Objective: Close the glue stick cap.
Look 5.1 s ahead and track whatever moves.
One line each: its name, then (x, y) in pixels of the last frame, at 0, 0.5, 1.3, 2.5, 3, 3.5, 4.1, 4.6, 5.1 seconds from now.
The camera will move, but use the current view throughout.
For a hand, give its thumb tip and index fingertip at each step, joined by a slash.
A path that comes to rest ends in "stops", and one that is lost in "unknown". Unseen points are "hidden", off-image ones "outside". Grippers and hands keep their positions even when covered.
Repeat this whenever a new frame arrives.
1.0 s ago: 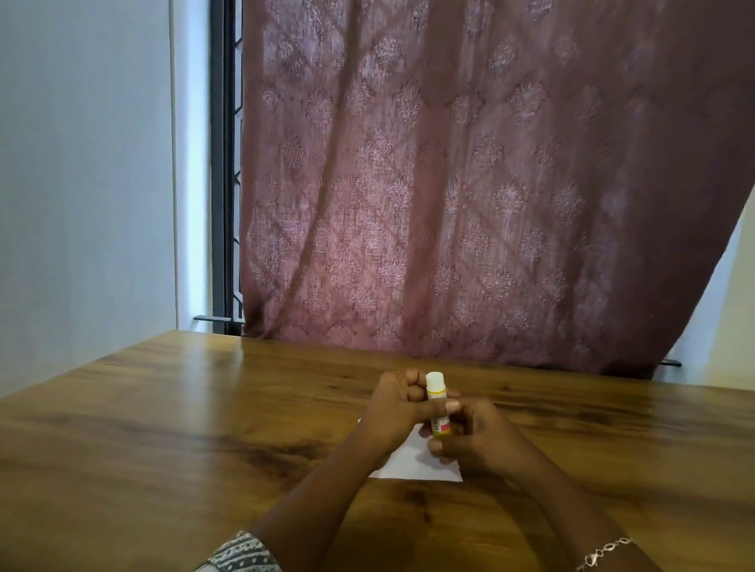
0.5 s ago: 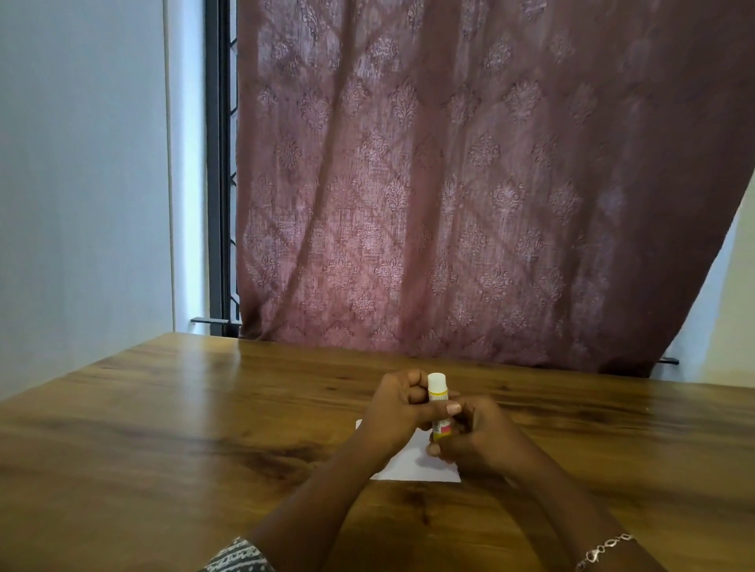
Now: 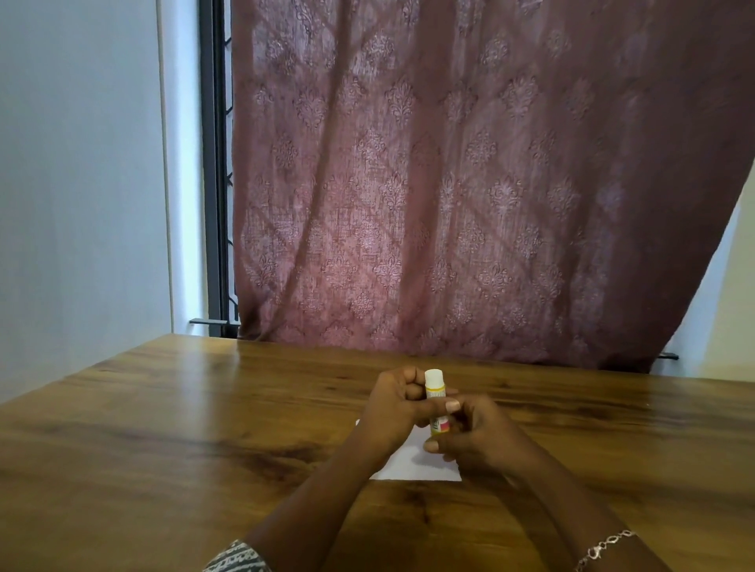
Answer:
glue stick tube: (438, 405) (439, 405) (430, 408) (431, 416) (427, 416) (426, 413) (425, 405) (439, 402) (486, 434)
yellow glue stick cap: hidden hidden (527, 461) (455, 404) (450, 405) (450, 403) (450, 394) (457, 377) (489, 399)
left hand: (455, 403)/(446, 393) (456, 402)/(450, 388) (452, 400)/(448, 385) (454, 420)/(449, 412) (450, 421)/(446, 411) (449, 424)/(445, 406) (449, 412)/(446, 390) (462, 413)/(447, 390) (448, 427)/(415, 388)
right hand: (420, 444)/(414, 416) (428, 442)/(420, 415) (536, 471)/(515, 460) (457, 406)/(442, 392) (450, 408)/(442, 394) (444, 408)/(438, 393) (441, 401)/(437, 384) (438, 383)/(451, 392) (471, 402)/(488, 401)

